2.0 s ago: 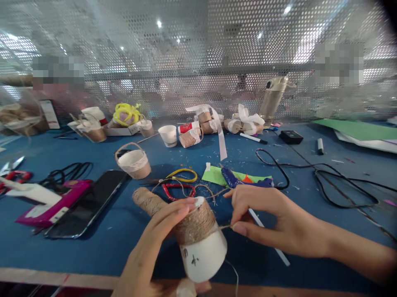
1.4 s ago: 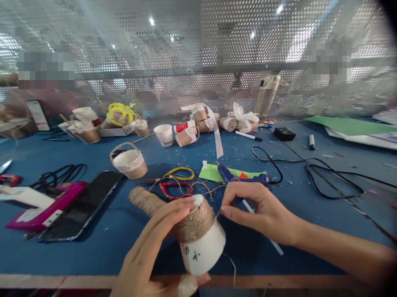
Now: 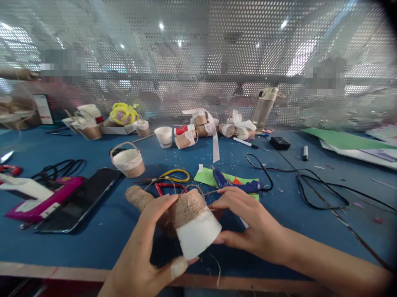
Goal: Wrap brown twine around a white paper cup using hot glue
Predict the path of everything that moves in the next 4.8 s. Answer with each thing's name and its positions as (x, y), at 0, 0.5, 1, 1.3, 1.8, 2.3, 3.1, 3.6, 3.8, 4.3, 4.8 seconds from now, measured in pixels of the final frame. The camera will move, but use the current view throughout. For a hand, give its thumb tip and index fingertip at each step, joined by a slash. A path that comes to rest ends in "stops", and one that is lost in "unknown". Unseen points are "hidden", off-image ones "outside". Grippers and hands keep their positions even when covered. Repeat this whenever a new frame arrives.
white paper cup partly wrapped in twine: (194, 224) (195, 222) (193, 227) (194, 224) (195, 226) (197, 229) (199, 234) (199, 235) (198, 236) (195, 231) (188, 230)
blue hot glue gun: (230, 184) (230, 184) (230, 184) (230, 184) (229, 189) (229, 189) (235, 176) (252, 196) (252, 209) (260, 215) (258, 213)
strand of brown twine: (210, 195) (211, 193) (208, 189) (213, 202) (215, 203) (216, 204) (217, 208) (217, 209) (216, 212) (214, 204) (207, 201)
left hand: (181, 247)/(170, 200) (179, 237)/(175, 197) (186, 245)/(176, 199) (184, 242)/(183, 206) (184, 247)/(176, 205) (189, 252)/(184, 210) (189, 261)/(178, 219) (191, 262)/(182, 215) (188, 262)/(179, 216) (185, 255)/(176, 219) (171, 246)/(178, 225)
right hand: (212, 248)/(212, 218) (217, 225)/(210, 212) (219, 243)/(212, 210) (243, 181)/(231, 172) (254, 193)/(247, 194) (253, 193)/(240, 184) (246, 182)/(237, 175) (229, 199)/(236, 203) (230, 209)/(240, 215) (242, 220)/(264, 216) (248, 214)/(265, 213)

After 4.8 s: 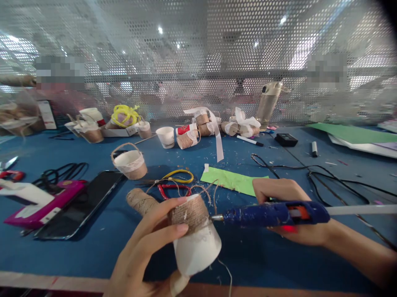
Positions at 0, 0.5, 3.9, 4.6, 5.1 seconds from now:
white paper cup partly wrapped in twine: (195, 235) (194, 237) (205, 259) (209, 277) (211, 275)
blue hot glue gun: (273, 214) (273, 214) (237, 188) stops
strand of brown twine: (215, 202) (218, 202) (226, 228) (220, 224) (220, 216)
left hand: (177, 253)/(184, 230) (178, 255)/(181, 235) (186, 285)/(185, 259) (195, 247)/(202, 236) outside/(196, 242)
right hand: (260, 216)/(281, 214) (263, 217)/(280, 215) (232, 242)/(241, 254) outside/(218, 252) (243, 224)/(239, 230)

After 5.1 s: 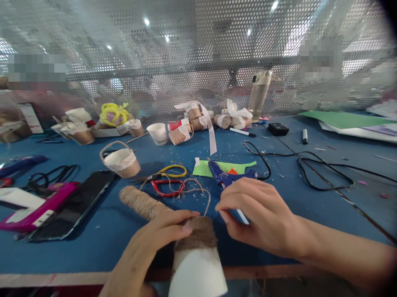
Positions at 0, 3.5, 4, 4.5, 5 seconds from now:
white paper cup partly wrapped in twine: (198, 258) (195, 256) (196, 253) (198, 249) (196, 235)
strand of brown twine: (208, 205) (201, 195) (200, 195) (201, 193) (198, 187)
right hand: (226, 210)/(222, 215) (219, 274)/(200, 237) (220, 278)/(199, 232) (219, 270)/(199, 229) (214, 249)/(200, 221)

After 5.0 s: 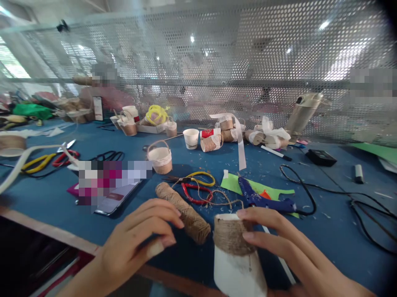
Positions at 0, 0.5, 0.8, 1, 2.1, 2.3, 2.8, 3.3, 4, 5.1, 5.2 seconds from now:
white paper cup partly wrapped in twine: (236, 254) (238, 250) (236, 253) (234, 255) (215, 237) stops
strand of brown twine: (239, 203) (237, 199) (226, 198) (233, 197) (234, 215) stops
left hand: (169, 237)/(169, 241) (242, 292)/(241, 227) (227, 290)/(236, 242) outside/(236, 247) (211, 273)/(210, 227) (213, 274)/(211, 227) (213, 276)/(210, 228) (208, 267)/(207, 228) (206, 265)/(208, 226) (206, 268)/(207, 226) (208, 270)/(208, 227)
right hand: (252, 277)/(246, 241) (256, 260)/(247, 236) (253, 271)/(250, 233) (250, 277)/(246, 234) (274, 201)/(271, 205) (272, 203)/(270, 205) (275, 200)/(270, 203) (277, 197)/(277, 207) (278, 201)/(269, 205) (276, 205)/(266, 211) (276, 208)/(264, 212)

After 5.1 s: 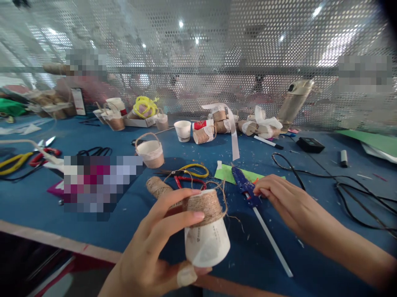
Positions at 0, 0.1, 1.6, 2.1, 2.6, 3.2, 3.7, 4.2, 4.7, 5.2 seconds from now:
white paper cup partly wrapped in twine: (206, 229) (206, 228) hidden hidden (206, 218) (202, 189) (219, 208) (214, 210) (216, 208) (217, 206)
blue hot glue gun: (249, 191) (248, 190) (239, 147) stops
strand of brown twine: (226, 205) (226, 204) hidden hidden (227, 191) (224, 176) (215, 170) (216, 175) (221, 173) (222, 171)
right hand: (267, 192)/(257, 198) (267, 195)/(256, 199) (260, 206)/(244, 210) (273, 218)/(274, 232) (254, 210)/(252, 223) (239, 196)/(236, 190) (238, 224)/(229, 183) (235, 222)/(224, 185) (235, 228)/(225, 187) (239, 226)/(224, 189)

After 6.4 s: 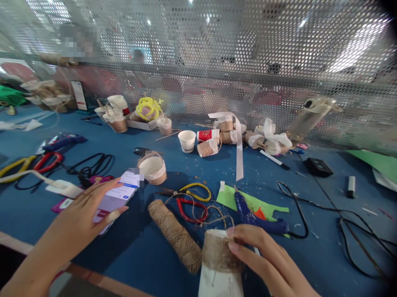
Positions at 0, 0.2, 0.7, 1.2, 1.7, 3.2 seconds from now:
white paper cup partly wrapped in twine: (221, 266) (221, 267) (222, 268) (236, 248) (230, 244) (220, 213)
blue hot glue gun: (252, 218) (252, 218) (252, 218) (252, 218) (252, 218) (276, 213)
left hand: (121, 207)/(118, 184) (121, 215)/(120, 193) (136, 236)/(152, 221) (225, 268)/(235, 249) (224, 277)/(237, 228) (214, 237)/(216, 185)
right hand: (246, 285)/(230, 250) (251, 285)/(229, 250) (250, 287)/(231, 251) (247, 261)/(245, 226) outside/(248, 223) (271, 214)/(276, 215)

